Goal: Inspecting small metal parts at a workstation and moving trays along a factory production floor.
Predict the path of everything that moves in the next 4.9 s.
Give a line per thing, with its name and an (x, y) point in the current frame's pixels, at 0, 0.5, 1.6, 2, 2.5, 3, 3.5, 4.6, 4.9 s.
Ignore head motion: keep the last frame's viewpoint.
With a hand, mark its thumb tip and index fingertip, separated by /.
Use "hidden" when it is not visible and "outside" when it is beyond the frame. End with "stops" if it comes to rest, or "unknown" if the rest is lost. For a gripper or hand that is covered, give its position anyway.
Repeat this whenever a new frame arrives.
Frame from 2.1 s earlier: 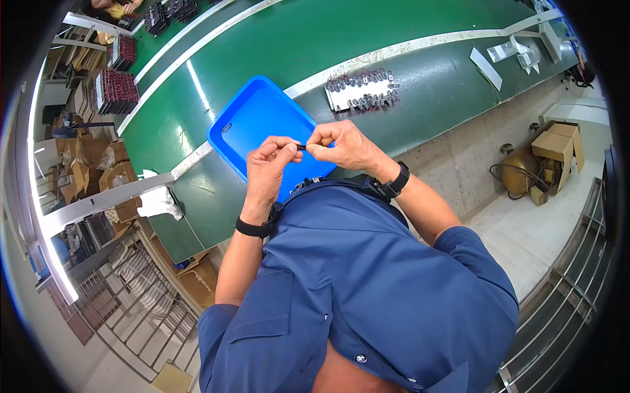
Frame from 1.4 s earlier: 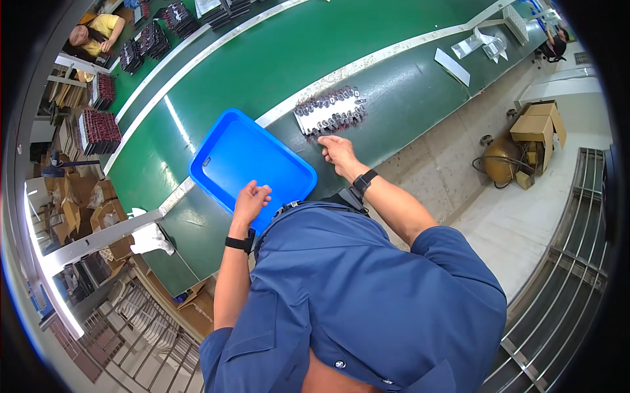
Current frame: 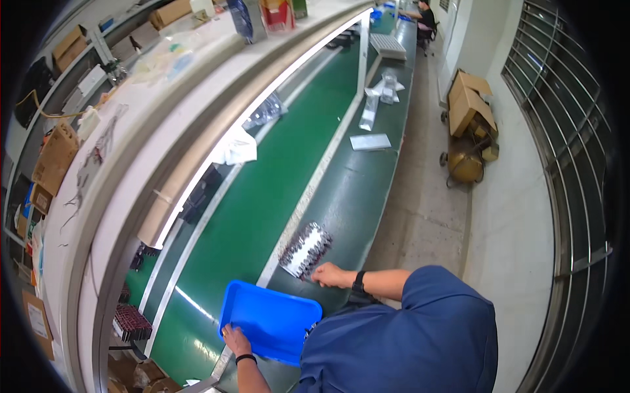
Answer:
small flat grey metal part: hidden hidden (259, 309) (285, 306) (279, 300) (286, 310) (279, 314) stops
left hand: (239, 331)/(239, 331) (232, 331)/(231, 328) (257, 313)/(253, 315) (287, 312)/(284, 313) (280, 312)/(278, 309) (289, 315)/(287, 312) (283, 319)/(282, 316) stops
right hand: (312, 277)/(314, 281) (311, 287)/(314, 292) (291, 294)/(296, 297) (288, 303)/(290, 306) (290, 296)/(292, 299) (294, 304)/(296, 306) (305, 276)/(308, 275) (299, 274)/(303, 271) (300, 274)/(302, 272)

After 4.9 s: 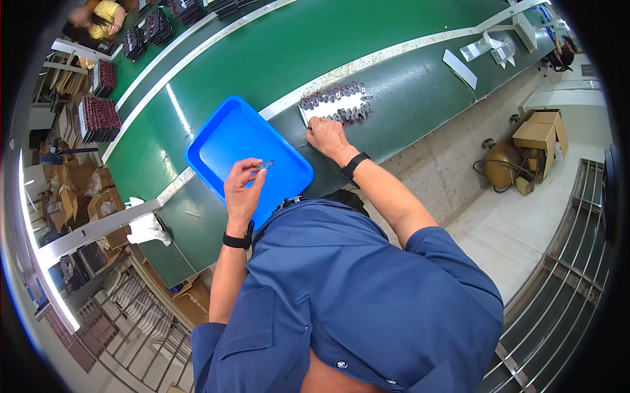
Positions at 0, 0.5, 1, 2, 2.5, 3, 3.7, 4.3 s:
small flat grey metal part: (265, 165) (267, 169) (273, 170) (271, 170) (273, 171) (273, 173) (275, 174) hidden
left hand: (263, 172)/(263, 167) (269, 174)/(267, 178) (275, 175)/(275, 170) (267, 170)/(268, 162) (269, 171)/(270, 165) (269, 172)/(270, 168) (272, 172)/(273, 168) (273, 175)/(273, 173)
right hand: (312, 129)/(315, 128) (291, 166)/(291, 160) (285, 172)/(283, 164) (281, 171)/(283, 165) (283, 174)/(282, 165) (282, 175)/(284, 170) (285, 176)/(286, 169) (282, 177)/(283, 177)

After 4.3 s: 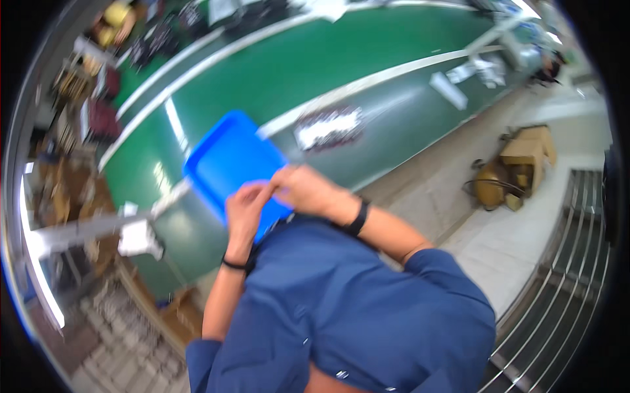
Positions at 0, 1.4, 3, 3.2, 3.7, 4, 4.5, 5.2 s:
small flat grey metal part: hidden hidden (349, 303) (348, 300) (338, 303) (336, 311) (331, 310) hidden
small black metal part: hidden hidden (353, 301) (352, 299) (341, 302) (340, 310) (338, 309) hidden
left hand: (269, 189)/(268, 187) (255, 192)/(249, 193) (348, 308)/(343, 307) (349, 306)/(344, 307) (338, 308)/(335, 311) (324, 316)/(335, 313) (324, 309)/(327, 318) (324, 305)/(319, 314)
right hand: (278, 190)/(278, 191) (266, 193)/(272, 195) (361, 305)/(358, 307) (362, 302)/(360, 304) (350, 305)/(350, 306) (345, 308)/(346, 314) (341, 303)/(339, 312) (332, 304)/(335, 306)

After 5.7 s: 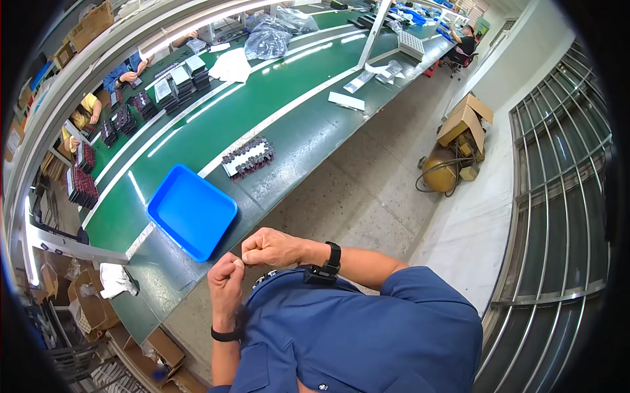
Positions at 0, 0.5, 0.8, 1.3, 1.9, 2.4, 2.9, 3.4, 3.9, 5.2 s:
small black metal part: hidden (240, 257) (241, 258) (237, 257) (237, 258) (235, 254) (237, 256) hidden hidden (240, 184)
left hand: (240, 261)/(241, 277) (238, 268)/(236, 266) (241, 268)/(237, 267) (239, 263)/(238, 271) (230, 261)/(234, 273) (227, 258)/(232, 271) (229, 258)/(236, 262) (231, 266)/(232, 274) (221, 283)/(226, 291) (205, 235)/(204, 240)
right hand: (248, 259)/(256, 266) (244, 254)/(246, 261) (244, 255)/(250, 259) (243, 256)/(249, 258) (240, 255)/(247, 264) (242, 252)/(245, 255) (240, 252)/(242, 257) (236, 264)/(237, 267) (224, 282)/(230, 286) (239, 184)/(241, 189)

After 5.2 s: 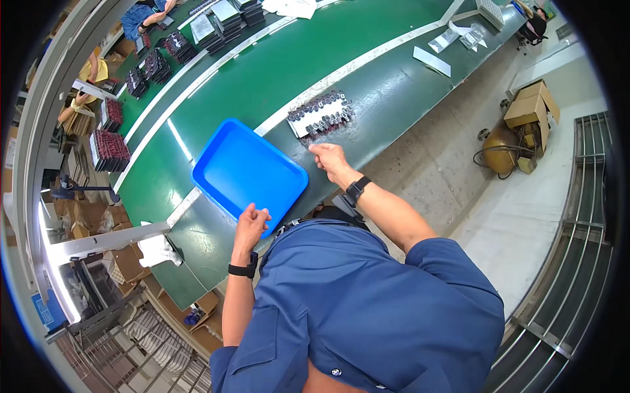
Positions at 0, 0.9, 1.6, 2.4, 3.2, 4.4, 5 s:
left hand: (265, 209)/(264, 213) (267, 213)/(265, 214) (266, 194)/(266, 204) (291, 198)/(283, 195) (274, 219)/(269, 225) (295, 140)/(291, 141) (305, 137)/(294, 137)
right hand: (308, 148)/(309, 152) (307, 141)/(306, 148) (280, 171)/(285, 179) (239, 173)/(210, 206) (328, 230)/(327, 219) (386, 133)/(382, 136) (344, 108)/(345, 112)

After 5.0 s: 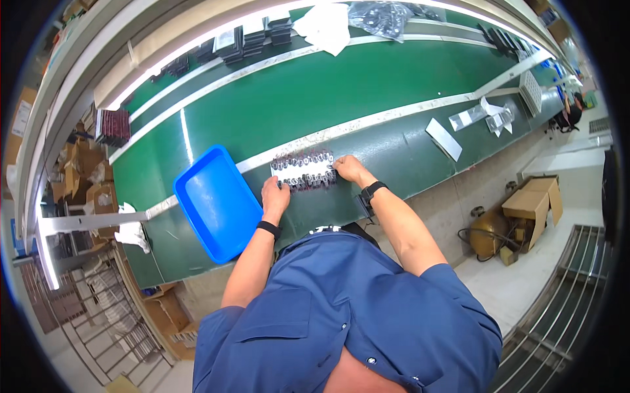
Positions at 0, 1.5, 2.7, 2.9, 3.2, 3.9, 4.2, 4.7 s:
white plate lined with small dark metal parts: (304, 170) (295, 119) (288, 124) stops
small dark reddish metal part: hidden hidden hidden hidden (290, 106) (301, 155) (287, 165) (284, 168)
left hand: (284, 183)/(276, 178) (270, 126)/(262, 129) (273, 179)/(276, 182) (278, 203)/(282, 205) (278, 187)/(280, 192) (294, 155)/(295, 159) (284, 165)/(284, 166) (281, 174)/(285, 172)
right hand: (334, 164)/(335, 166) (319, 107)/(320, 113) (290, 110)/(291, 101) (291, 112)/(292, 105) (290, 106)/(290, 98) (304, 158)/(308, 156) (292, 167)/(293, 161) (291, 174)/(285, 166)

